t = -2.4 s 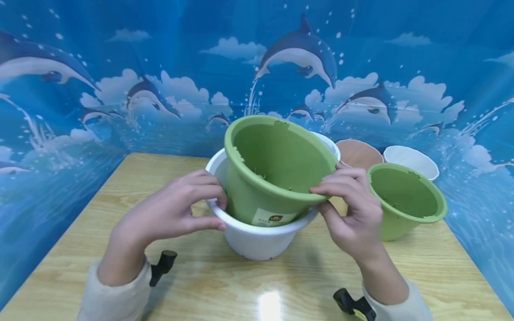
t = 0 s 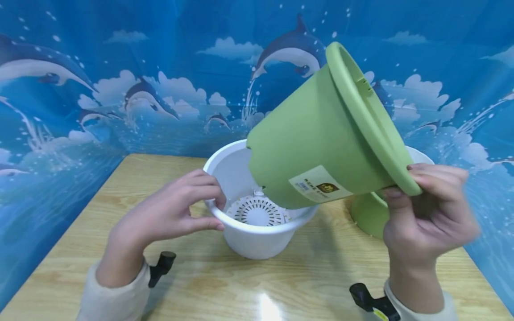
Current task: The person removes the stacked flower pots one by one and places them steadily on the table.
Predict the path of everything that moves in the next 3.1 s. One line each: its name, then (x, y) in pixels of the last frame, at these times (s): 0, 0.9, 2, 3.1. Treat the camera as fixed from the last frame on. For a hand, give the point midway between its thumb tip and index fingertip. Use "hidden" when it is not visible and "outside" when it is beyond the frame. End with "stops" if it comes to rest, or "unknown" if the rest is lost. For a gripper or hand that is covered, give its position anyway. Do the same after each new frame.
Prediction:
green flower pot with label: (328, 140) (362, 161) (336, 209) (338, 215)
large white flower pot: (259, 201) (240, 197) (234, 195) (235, 195)
right hand: (395, 182) (412, 166) (339, 184) (321, 246)

